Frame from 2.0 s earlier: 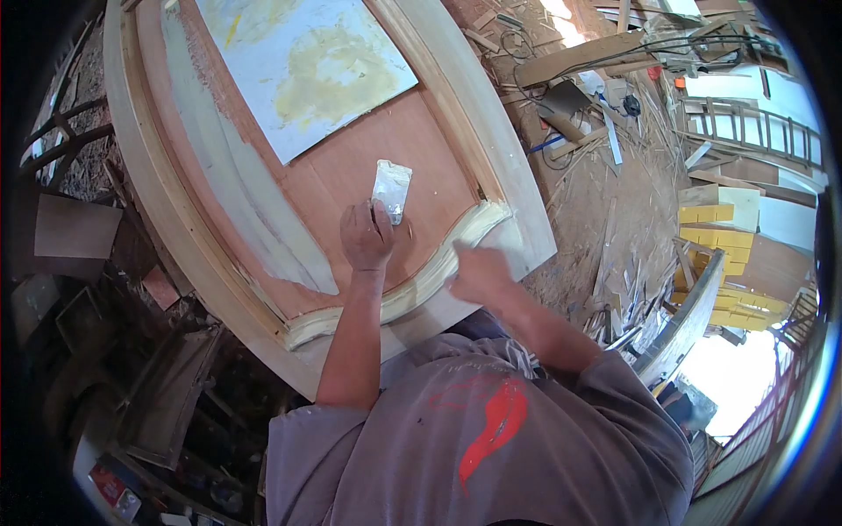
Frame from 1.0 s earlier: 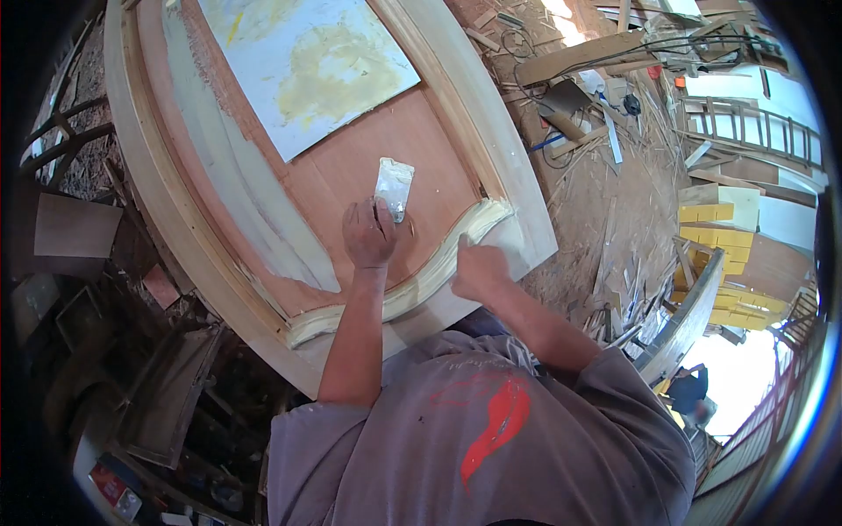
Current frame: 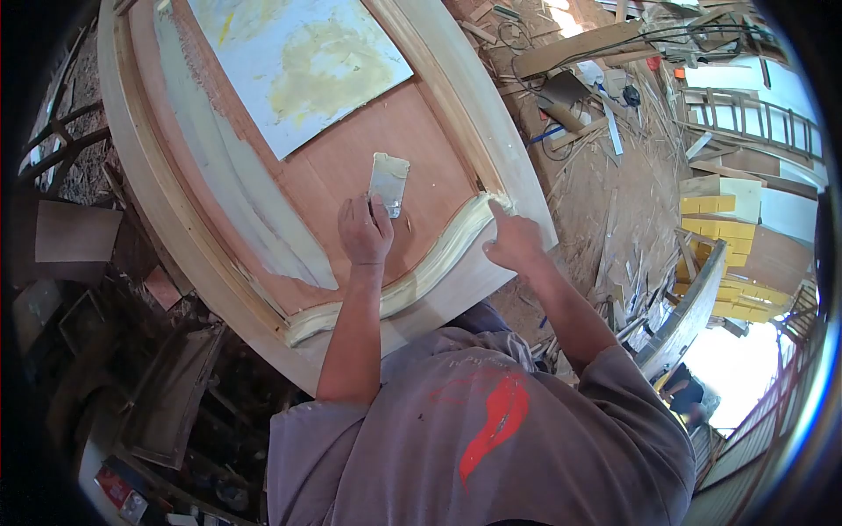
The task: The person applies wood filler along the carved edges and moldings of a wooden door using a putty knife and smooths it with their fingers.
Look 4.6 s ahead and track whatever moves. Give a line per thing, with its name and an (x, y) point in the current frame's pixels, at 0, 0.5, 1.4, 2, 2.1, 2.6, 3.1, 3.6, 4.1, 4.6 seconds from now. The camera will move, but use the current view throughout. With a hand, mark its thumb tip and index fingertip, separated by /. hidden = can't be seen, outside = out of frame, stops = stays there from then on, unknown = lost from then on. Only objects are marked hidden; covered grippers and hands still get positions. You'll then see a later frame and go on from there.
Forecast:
right hand: (491, 246)/(497, 202) (466, 283)/(463, 235) (510, 250)/(515, 196) (504, 260)/(503, 219) (508, 260)/(507, 220) (501, 248)/(500, 201) (466, 291)/(455, 245) (502, 253)/(507, 206) (477, 286)/(467, 244) (497, 261)/(499, 217)

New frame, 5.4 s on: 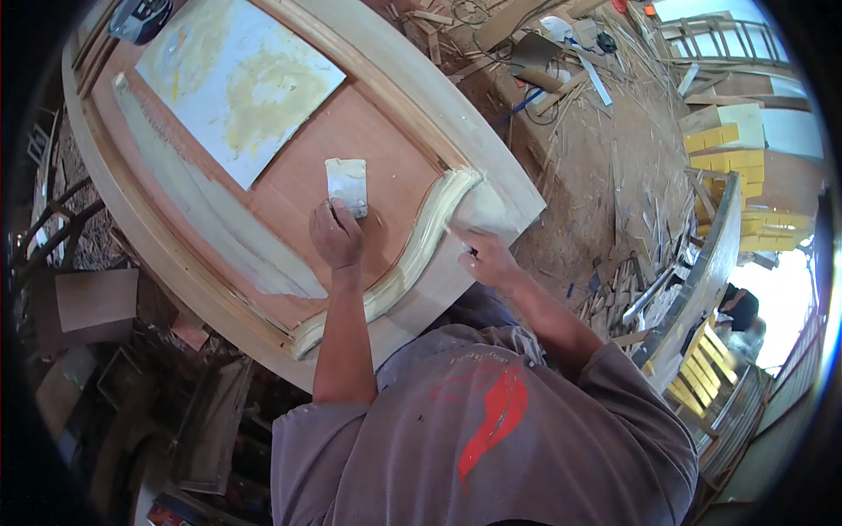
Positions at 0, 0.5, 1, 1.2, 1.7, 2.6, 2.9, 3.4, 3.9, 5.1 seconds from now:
right hand: (464, 257)/(450, 221) (471, 230)/(482, 189) (466, 258)/(461, 216) (478, 238)/(484, 194) (465, 231)/(474, 190) (461, 274)/(453, 228) (470, 278)/(455, 237) (457, 223)/(468, 178) (436, 273)/(430, 233) (474, 214)/(463, 174)

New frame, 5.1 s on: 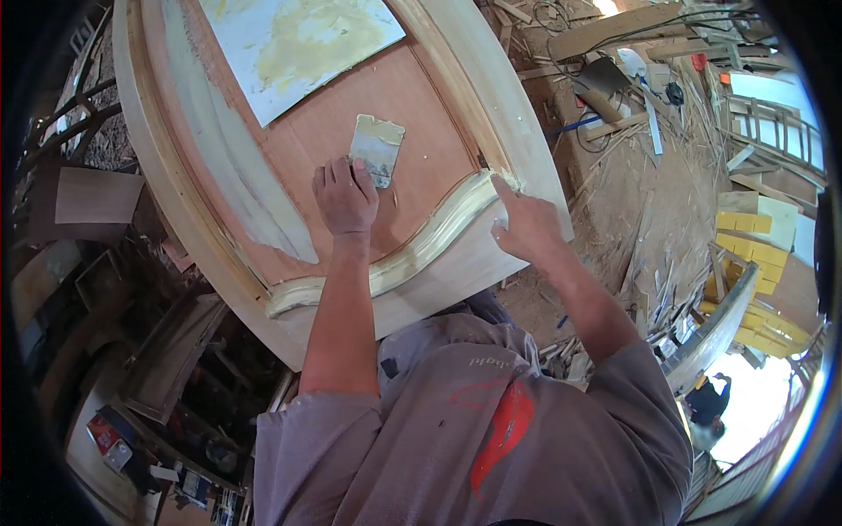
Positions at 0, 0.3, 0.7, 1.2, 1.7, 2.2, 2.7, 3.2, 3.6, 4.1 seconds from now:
metal putty knife: (375, 153) (374, 152) (374, 151) (374, 152) (374, 153) (374, 153) (369, 158) (240, 234) (206, 292) (208, 310)
left hand: (360, 160)/(351, 164) (359, 160)/(350, 164) (358, 161)/(351, 163) (360, 162)/(352, 163) (359, 160)/(350, 164) (358, 160)/(352, 164) (350, 165)/(349, 169) (219, 251)/(236, 241) (190, 308)/(201, 298) (192, 322)/(203, 310)
right hand: (500, 225)/(502, 178) (489, 234)/(492, 186) (469, 257)/(461, 209) (442, 295)/(427, 248) (424, 315)/(404, 269) (469, 279)/(452, 229) (458, 270)/(452, 226) (409, 311)/(408, 268) (373, 326)/(379, 284) (334, 332)/(348, 296)

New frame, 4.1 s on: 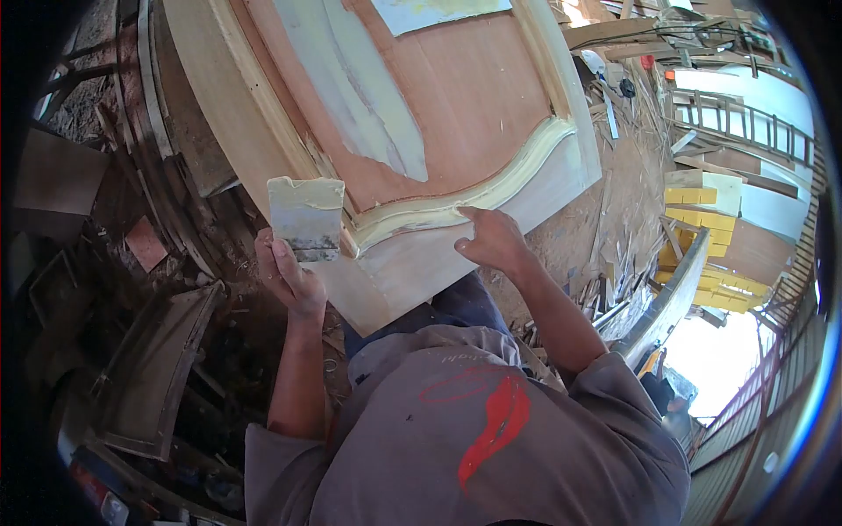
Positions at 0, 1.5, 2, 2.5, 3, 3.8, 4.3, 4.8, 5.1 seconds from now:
metal putty knife: (307, 222) (286, 234) (286, 238) (440, 143) (470, 91) (477, 85) (365, 158) (217, 127) (216, 126)
left hand: (275, 244)/(289, 228) (257, 263)/(271, 244) (257, 265)/(271, 247) (410, 145)/(419, 158) (460, 94)/(456, 108) (467, 91)/(459, 99) (342, 182)/(352, 183) (207, 153)/(219, 151) (209, 151)/(219, 149)
right hand: (464, 245)/(467, 211) (462, 238)/(472, 201) (508, 224)/(482, 199) (585, 147)/(586, 114) (602, 145)/(587, 112) (583, 115)/(569, 80) (412, 86)/(384, 39) (269, 77)/(256, 46) (274, 95)/(262, 68)

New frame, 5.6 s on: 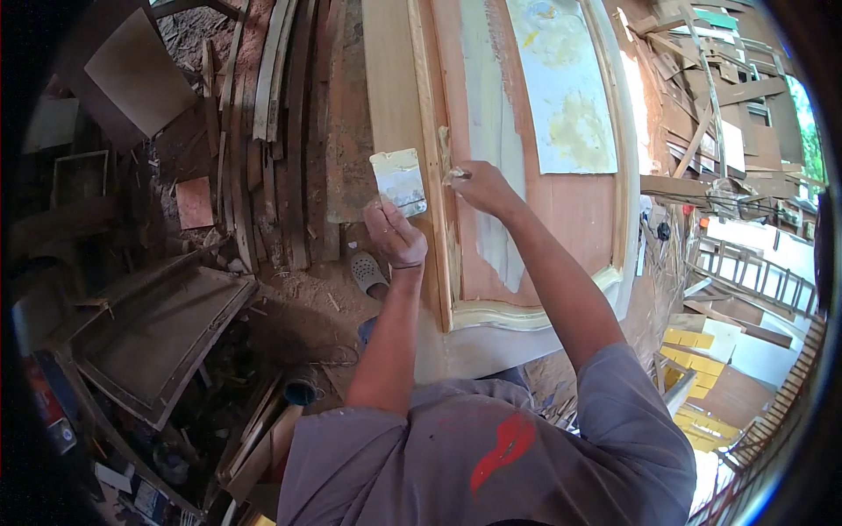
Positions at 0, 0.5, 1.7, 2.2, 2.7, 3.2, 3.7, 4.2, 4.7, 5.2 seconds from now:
right hand: (454, 182)/(452, 186) (458, 149)/(451, 115) (479, 285)/(460, 258) (458, 155)/(447, 123) (466, 232)/(458, 191) (471, 295)/(463, 256) (466, 210)/(455, 173) (473, 306)/(461, 278) (464, 183)/(456, 152) (461, 254)/(463, 250)

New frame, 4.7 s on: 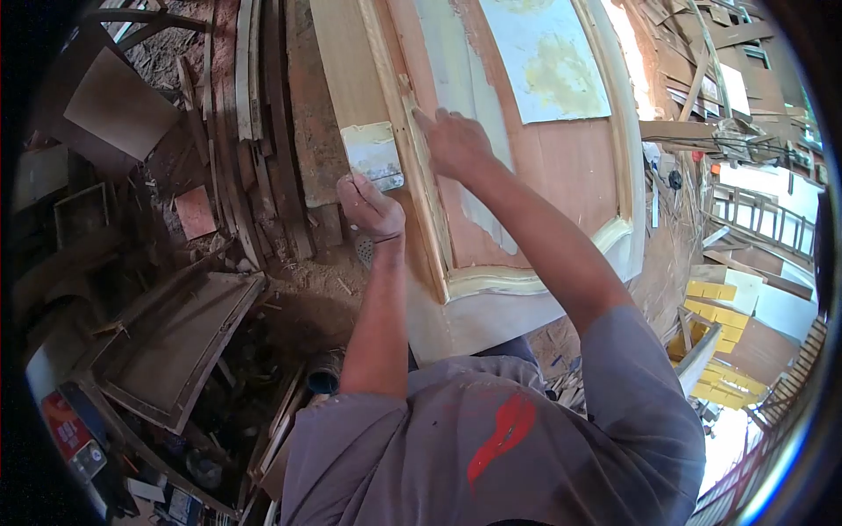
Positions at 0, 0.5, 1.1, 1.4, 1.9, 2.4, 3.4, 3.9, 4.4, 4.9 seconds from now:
right hand: (436, 144)/(422, 113) (444, 219)/(447, 215) (432, 109)/(416, 83) (435, 143)/(427, 123) (462, 249)/(444, 213) (450, 187)/(434, 152) (468, 271)/(452, 242) (450, 207)/(437, 172) (472, 303)/(458, 268) (453, 231)/(441, 208)

